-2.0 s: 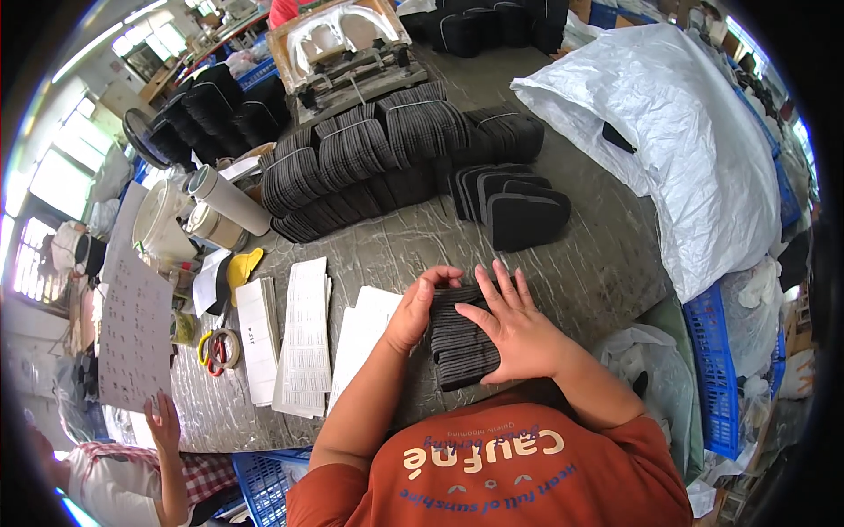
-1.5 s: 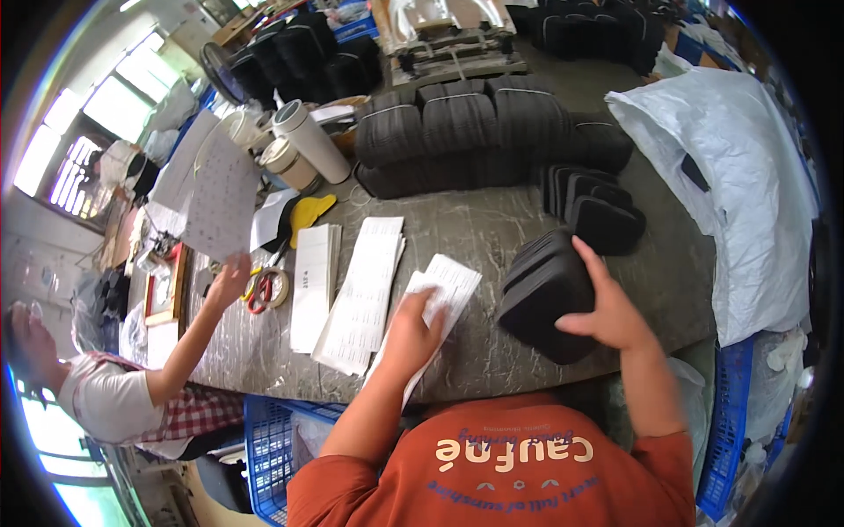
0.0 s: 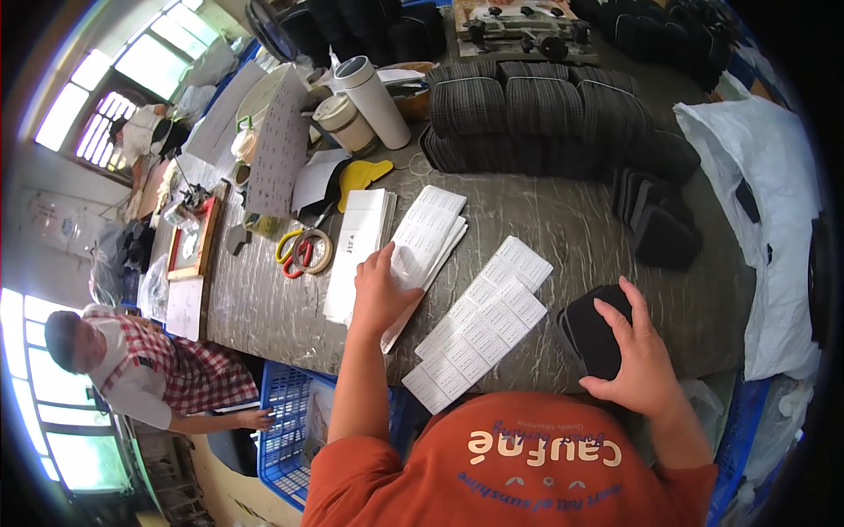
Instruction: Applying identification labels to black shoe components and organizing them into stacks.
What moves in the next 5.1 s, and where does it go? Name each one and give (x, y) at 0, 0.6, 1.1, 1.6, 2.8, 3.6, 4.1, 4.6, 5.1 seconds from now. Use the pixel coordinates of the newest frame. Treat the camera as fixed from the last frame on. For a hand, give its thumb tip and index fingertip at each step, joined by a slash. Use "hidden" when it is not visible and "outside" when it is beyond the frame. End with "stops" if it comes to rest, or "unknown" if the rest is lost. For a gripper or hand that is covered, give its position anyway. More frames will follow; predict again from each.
white label sheet: (475, 347) (475, 347) (488, 329) (525, 312) (535, 406) (538, 404) (539, 408) (542, 409) (542, 392)
black shoe piece: hidden hidden hidden hidden (602, 339) (600, 342) (598, 340) (603, 340) (652, 315)
small white label: hidden hidden hidden hidden (597, 320) (592, 321) (589, 322) (595, 316) (649, 296)
left hand: (414, 295)/(386, 245) (391, 297)/(370, 248) (484, 322)/(473, 285) (488, 288)/(491, 282) (545, 383)/(540, 370) (553, 383)/(549, 368) (554, 389)/(549, 372) (552, 386)/(551, 372) (543, 358)/(540, 353)
right hand: (587, 383)/(599, 305) (587, 384)/(596, 310) (583, 372)/(578, 314) (583, 323)/(593, 286) (609, 312)/(608, 312) (602, 314)/(612, 292) (598, 314)/(612, 300) (610, 297)/(624, 291) (676, 282)/(685, 273)

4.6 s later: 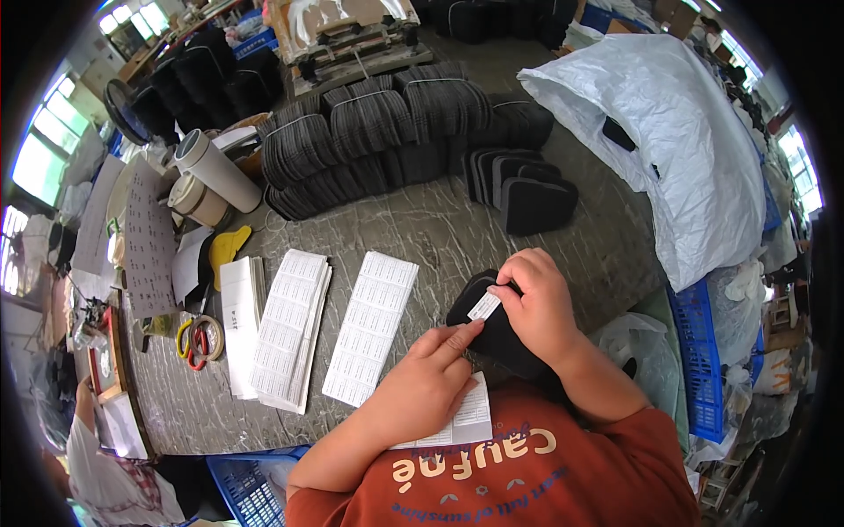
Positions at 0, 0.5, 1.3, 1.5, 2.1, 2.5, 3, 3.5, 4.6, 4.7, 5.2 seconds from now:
white label sheet: (462, 416) (451, 405) (451, 375) (408, 396) (379, 391) (364, 388) (363, 389) (364, 390) (415, 391) (461, 388) (471, 390)
black shoe piece: (501, 327) (548, 279) (540, 265) (540, 265) (540, 265) (540, 265) (540, 265) (540, 265) hidden hidden hidden
black shoe piece: hidden (499, 322) (499, 322) (499, 322) (498, 324) (498, 326) (496, 326) (497, 331) (550, 273) stops
small white label: (484, 307) (538, 264) (536, 261) (536, 261) (536, 261) (536, 261) (536, 261) (536, 261) hidden hidden hidden
small white label: hidden hidden (489, 333) (491, 299) (485, 313) (486, 312) (484, 314) (483, 314) (540, 258) stops
left hand: (468, 388)/(460, 377) (444, 369)/(438, 365) (433, 350)/(422, 356) (457, 381)/(447, 378) unknown
right hand: (492, 284)/(504, 273) (562, 240)/(568, 227) (498, 336)/(508, 331) (506, 302)/(511, 302) (496, 307)/(502, 308) (496, 306)/(502, 308) (495, 306)/(502, 309) (492, 307)/(504, 300) (554, 240)/(562, 237) (556, 242)/(562, 235) (476, 375)/(482, 372)

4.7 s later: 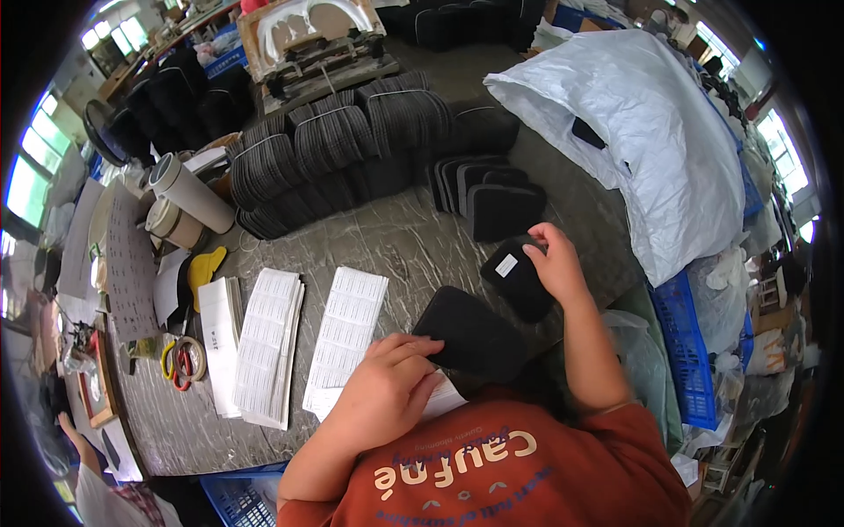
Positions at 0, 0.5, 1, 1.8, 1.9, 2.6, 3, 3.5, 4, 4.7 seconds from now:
white label sheet: (429, 399) (429, 403) (439, 409) (345, 406) (344, 405) (346, 399) (347, 399) (427, 390) (436, 325) (423, 324)
black shoe piece: (520, 278) (515, 274) (515, 274) (515, 274) (515, 274) (515, 274) (515, 274) (515, 274) (497, 279) (500, 284)
black shoe piece: (471, 332) (471, 332) (471, 332) (464, 340) (464, 340) (461, 340) (465, 337) (563, 282) (578, 276) (578, 276)
small white label: hidden hidden (473, 315) (445, 329) (444, 328) (441, 326) (447, 324) (551, 273) hidden hidden
left hand: (431, 382)/(427, 378) (430, 383)/(422, 391) (441, 399)/(428, 395) (445, 401)/(439, 390) (443, 401)/(440, 389) (445, 395)/(438, 383) (434, 392)/(428, 385) (412, 375)/(409, 368) (497, 332)/(486, 323) (501, 341)/(491, 326)
right hand: (526, 245)/(531, 238) (446, 385)/(450, 382) (481, 308)/(484, 307) (454, 315)/(453, 309) (454, 315)/(451, 305) (453, 313)/(459, 286) (455, 312)/(459, 306) (551, 254)/(560, 243) (497, 276)/(502, 269) (504, 265)/(508, 265)

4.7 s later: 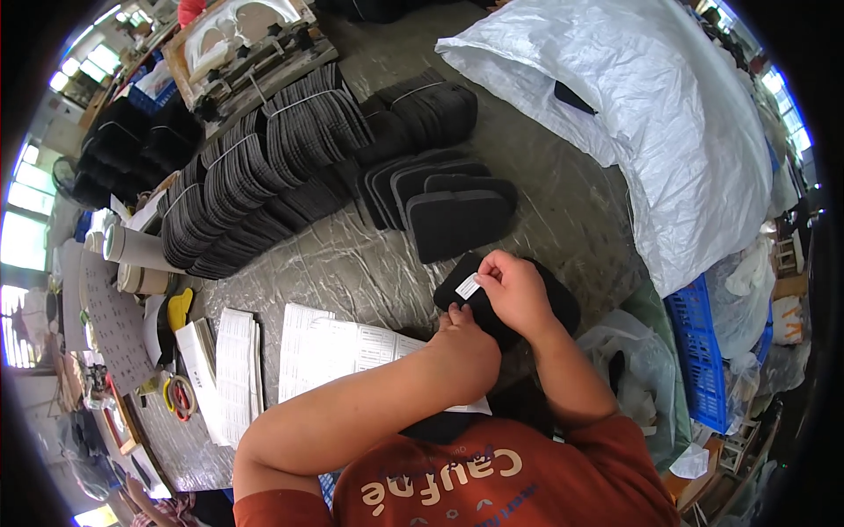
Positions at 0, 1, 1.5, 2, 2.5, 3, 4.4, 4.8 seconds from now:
white label sheet: (385, 350) (386, 347) (387, 341) (324, 399) (319, 403) (354, 417) (366, 464) (326, 424)
black shoe piece: (555, 298) (555, 298) (555, 298) (538, 306) (499, 288) (499, 299) stops
black shoe piece: (442, 423) (442, 423) (442, 423) (442, 423) (442, 423) (442, 423) (442, 423) (415, 382)
small white label: hidden hidden hidden (516, 285) (498, 278) (487, 285) stops
left hand: (472, 365)/(463, 345) (475, 359)/(467, 341) (474, 347)/(466, 339) (301, 340)/(290, 350) (289, 369)/(290, 370) (340, 420)/(330, 416) (372, 462)/(366, 455) (383, 444)/(374, 436)
right hand: (476, 276)/(481, 275) (472, 279)/(485, 262) (499, 260)/(504, 254) (530, 279)/(540, 266) (501, 307)/(495, 266) (343, 409)/(341, 397) (408, 358)/(408, 358) (401, 363)/(404, 364)

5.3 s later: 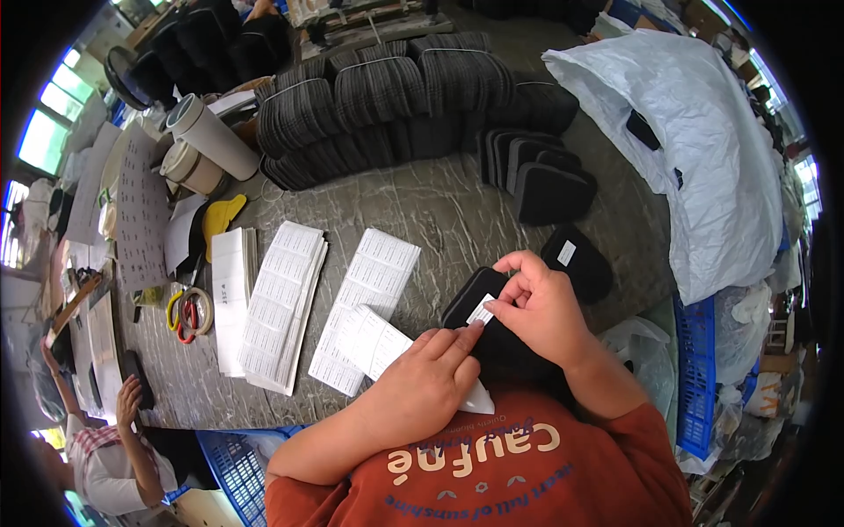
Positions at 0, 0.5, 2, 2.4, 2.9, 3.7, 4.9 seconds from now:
white label sheet: (393, 349) (397, 340) (440, 335) (386, 356) stops
black shoe piece: (500, 328) (500, 329) (581, 264) (581, 264) (581, 264) (581, 264) hidden
black shoe piece: hidden hidden (490, 284) (498, 325) (499, 327) (521, 311) (569, 263)
small white label: (480, 312) (484, 306) (561, 241) (561, 241) (561, 241) (561, 241) hidden
small white label: hidden hidden hidden (488, 312) (480, 312) (503, 290) (548, 250)
left hand: (461, 385)/(457, 372) (461, 368)/(459, 359) (427, 322)/(410, 320) (473, 388)/(446, 383) (480, 384)/(453, 376) (472, 378)/(455, 371) (473, 385)/(450, 377)
right hand: (492, 306)/(495, 278) (492, 286)/(507, 281) (479, 333)/(485, 322) (495, 299)/(496, 301) (487, 300)/(490, 297) (517, 269)/(534, 265) (487, 296)/(494, 294)

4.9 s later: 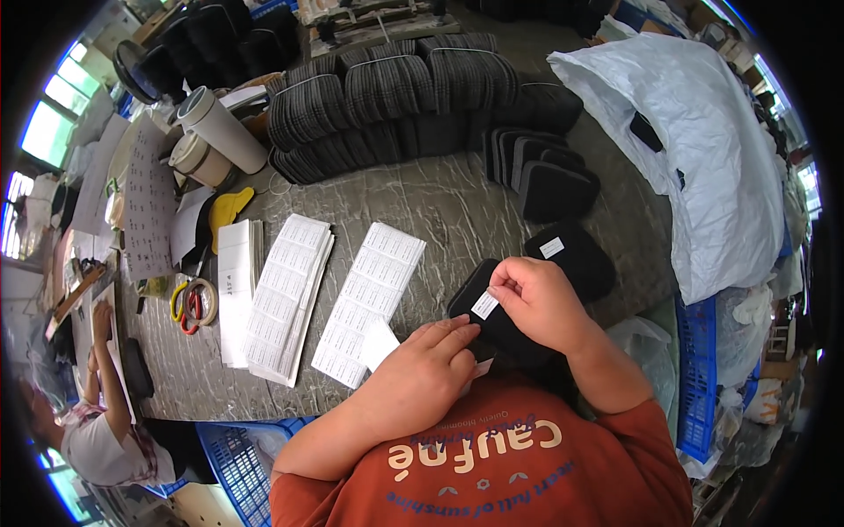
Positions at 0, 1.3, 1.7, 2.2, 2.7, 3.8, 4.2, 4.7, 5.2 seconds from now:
white label sheet: (388, 345) (456, 351) (387, 344) (392, 341) (393, 341) (384, 354) (384, 353) (389, 354) (377, 358)
black shoe piece: (501, 318) (576, 259) (576, 259) (576, 259) (576, 259) hidden hidden hidden hidden
black shoe piece: hidden (499, 306) (504, 317) (506, 321) (509, 321) (576, 258) stops
black shoe piece: hidden hidden hidden hidden hidden (503, 317) (503, 318) (503, 320) (519, 308)
small white label: (485, 304) (562, 244) (562, 244) (562, 244) (562, 244) hidden hidden hidden hidden
small white label: hidden (491, 316) (484, 304) (483, 299) (486, 296) (560, 242) stops
small white label: hidden hidden hidden hidden hidden (491, 307) (490, 306) (489, 302) (505, 289)
left hand: (476, 378)/(453, 369) (446, 333)/(442, 335) (469, 382)/(454, 371) (485, 366)/(468, 357) (485, 367)/(469, 359) (474, 377)/(452, 369) (476, 378)/(456, 369) (481, 374)/(469, 356) (475, 366)/(463, 355)
right hand: (491, 290)/(497, 289) (502, 320)/(510, 314) (495, 292)/(498, 295) (492, 292)/(494, 278) (500, 268)/(511, 261) (498, 293)/(503, 295) (495, 293)/(502, 295) (494, 293)/(509, 273) (519, 269)/(534, 268)

